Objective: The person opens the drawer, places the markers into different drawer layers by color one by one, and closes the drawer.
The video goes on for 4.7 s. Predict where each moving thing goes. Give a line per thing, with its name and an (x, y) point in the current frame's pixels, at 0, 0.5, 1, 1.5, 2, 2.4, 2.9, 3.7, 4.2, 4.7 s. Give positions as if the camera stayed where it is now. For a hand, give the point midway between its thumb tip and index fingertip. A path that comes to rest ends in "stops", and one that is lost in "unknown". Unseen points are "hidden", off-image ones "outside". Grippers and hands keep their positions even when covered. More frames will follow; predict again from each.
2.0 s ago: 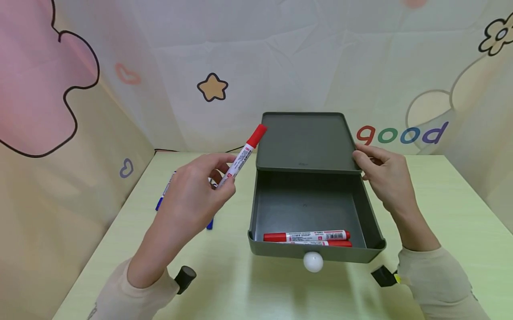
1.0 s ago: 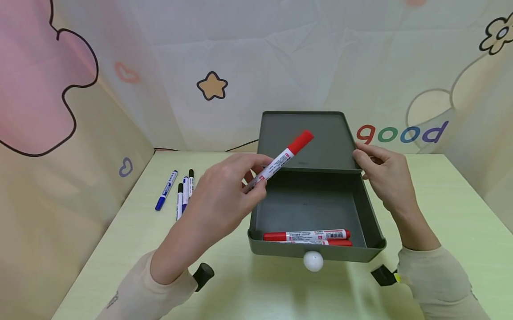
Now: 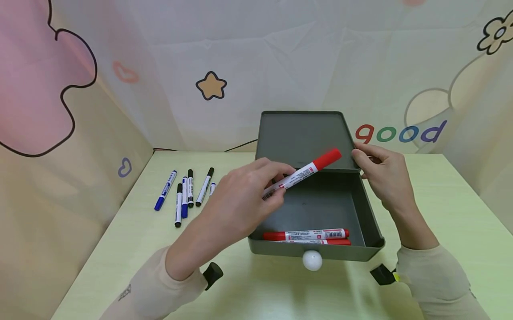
red-capped whiteboard marker: (301, 174) (310, 187) (311, 197) (310, 201) (308, 207) (306, 210) (309, 212) (306, 226) stops
left hand: (287, 182) (293, 192) (296, 200) (297, 204) (296, 209) (295, 212) (296, 213) (297, 210) (298, 210) (299, 218)

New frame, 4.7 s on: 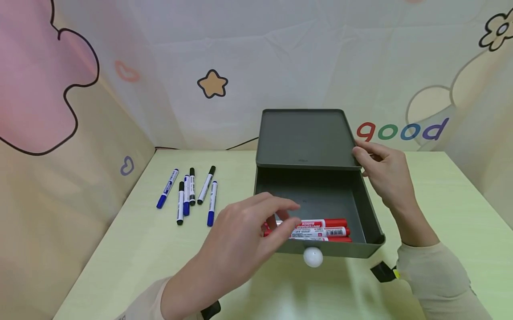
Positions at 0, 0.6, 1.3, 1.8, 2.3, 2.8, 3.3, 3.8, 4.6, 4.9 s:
red-capped whiteboard marker: (306, 223) (306, 223) (306, 223) (306, 223) (306, 223) (306, 223) (306, 221) (306, 217) (304, 202) (303, 195)
dark green drawer with white knob: (314, 212) (314, 212) (314, 212) (314, 212) (314, 212) (315, 212) (315, 210) (315, 206) (312, 195) (311, 190)
left hand: (299, 216) (307, 240) (311, 255) (317, 256) (320, 255) (321, 255) (322, 250) (321, 245) (317, 225) (316, 219)

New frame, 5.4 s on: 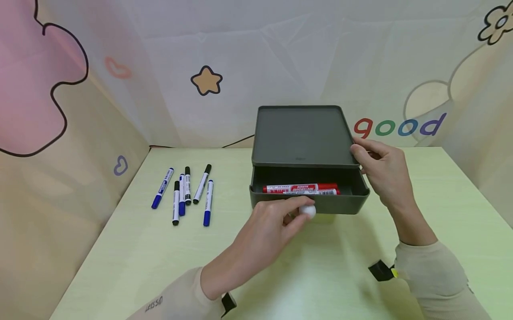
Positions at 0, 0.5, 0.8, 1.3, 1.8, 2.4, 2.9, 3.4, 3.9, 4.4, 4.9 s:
dark green drawer with white knob: (308, 185) (308, 183) (307, 181) (305, 178) stops
white drawer with yellow knob: hidden hidden (308, 198) (308, 198) (308, 198) (308, 198) (308, 198) (305, 197) (304, 198) (303, 202) (304, 208)
left hand: (313, 209) (310, 200) (308, 194) (307, 186) (306, 182) (301, 183) (296, 197) (304, 199) (304, 202) (305, 210) (305, 223)

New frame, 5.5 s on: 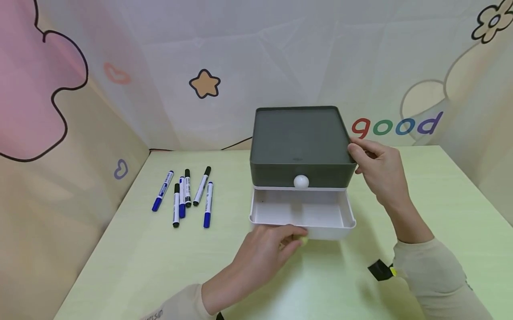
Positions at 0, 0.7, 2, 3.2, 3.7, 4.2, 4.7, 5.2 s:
white drawer with yellow knob: (302, 213) (302, 220) (304, 236) stops
left hand: (305, 234) (304, 245) (309, 280) (244, 231) (208, 203) (200, 190) (208, 184) (214, 187)

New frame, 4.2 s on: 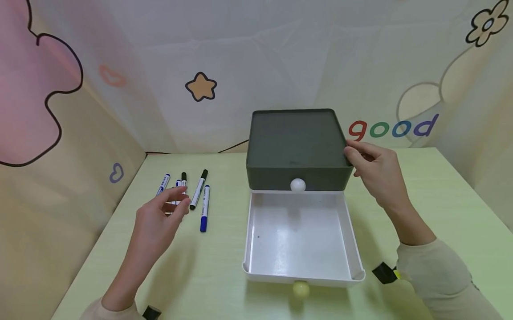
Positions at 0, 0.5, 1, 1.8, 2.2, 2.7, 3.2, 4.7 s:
blue-capped whiteboard marker: (205, 209) (205, 209) (205, 209) (205, 209) (205, 209) (205, 209) (205, 201) (213, 180)
left hand: (196, 193) (204, 188) (211, 190) (214, 193) (214, 198) (214, 198) (215, 186) (226, 163)

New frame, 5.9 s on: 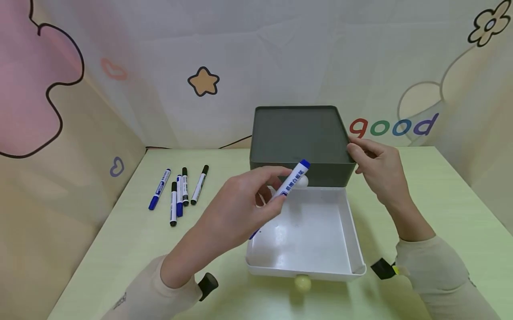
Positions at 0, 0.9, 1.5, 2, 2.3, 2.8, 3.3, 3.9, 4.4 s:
blue-capped whiteboard marker: (280, 198) (299, 234) (298, 238) (298, 246) (298, 251) (298, 267) stops
left hand: (288, 187) (309, 225) (308, 231) (307, 239) (307, 244) (304, 244) (301, 227) (282, 205) (266, 191)

